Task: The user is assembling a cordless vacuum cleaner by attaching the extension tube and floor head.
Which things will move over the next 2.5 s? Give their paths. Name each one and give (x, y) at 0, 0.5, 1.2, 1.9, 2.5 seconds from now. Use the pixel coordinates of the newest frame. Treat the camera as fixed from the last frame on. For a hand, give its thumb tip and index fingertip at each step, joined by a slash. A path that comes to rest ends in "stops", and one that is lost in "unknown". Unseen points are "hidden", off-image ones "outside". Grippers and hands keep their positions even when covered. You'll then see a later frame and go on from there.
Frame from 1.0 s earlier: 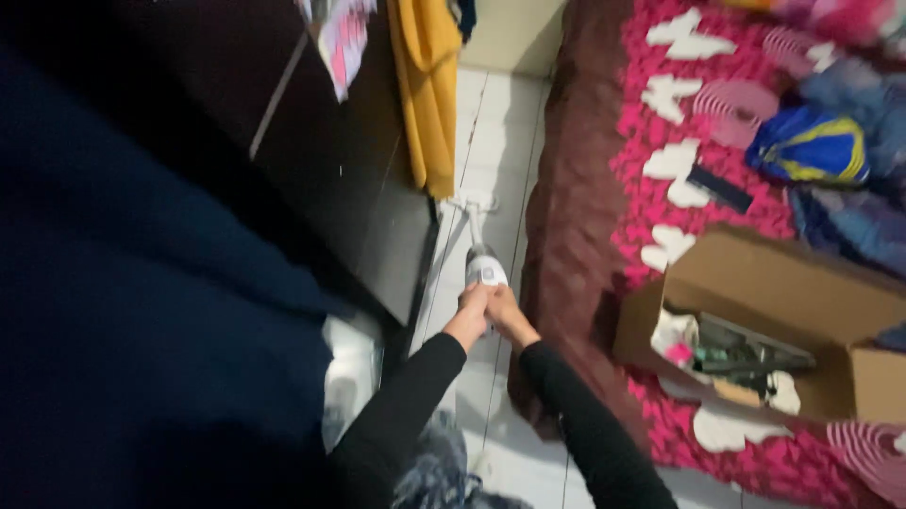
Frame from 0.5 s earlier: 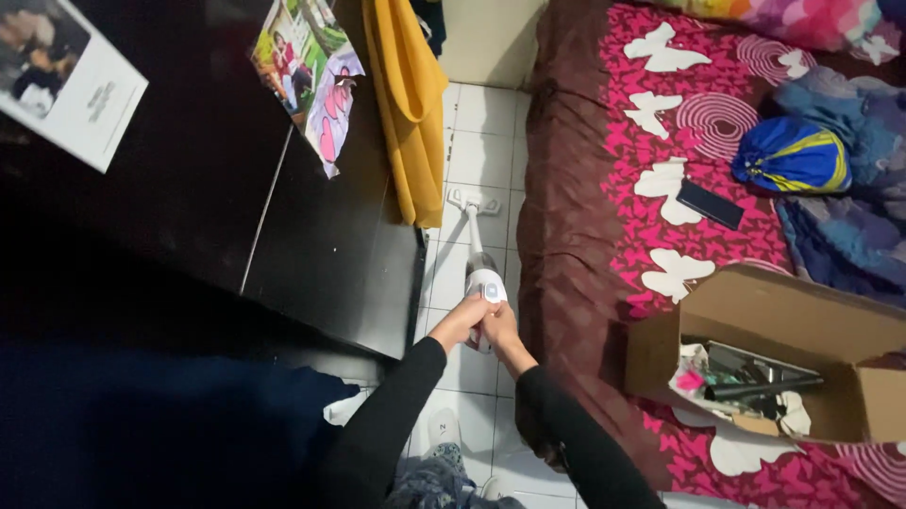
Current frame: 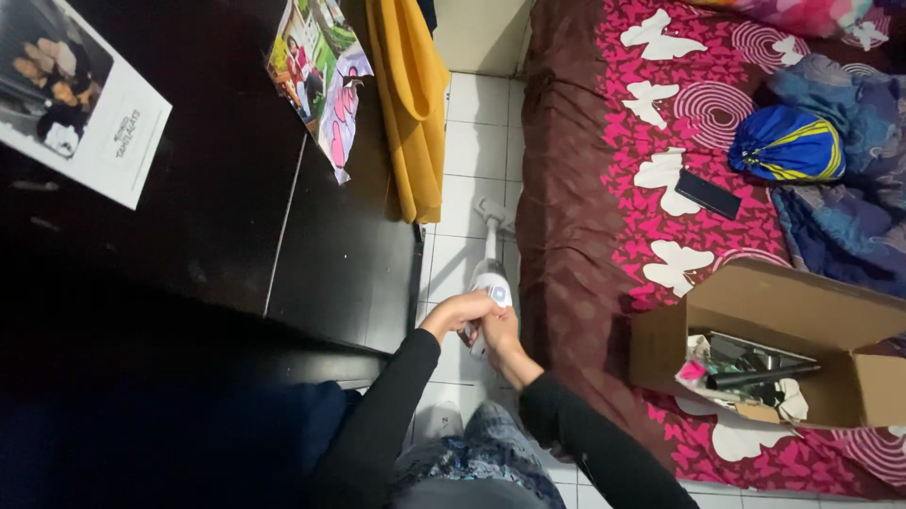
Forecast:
white cordless stick vacuum cleaner: (490, 277) (520, 226) (509, 172) (469, 244) (496, 166)
left hand: (505, 311)/(503, 318) (529, 259)/(529, 257) (522, 200)/(518, 196) (502, 266)/(491, 281) (505, 199)/(502, 202)
right hand: (480, 305)/(474, 311) (512, 257)/(513, 258) (506, 209)/(507, 209) (478, 276)/(474, 278) (488, 201)/(487, 205)

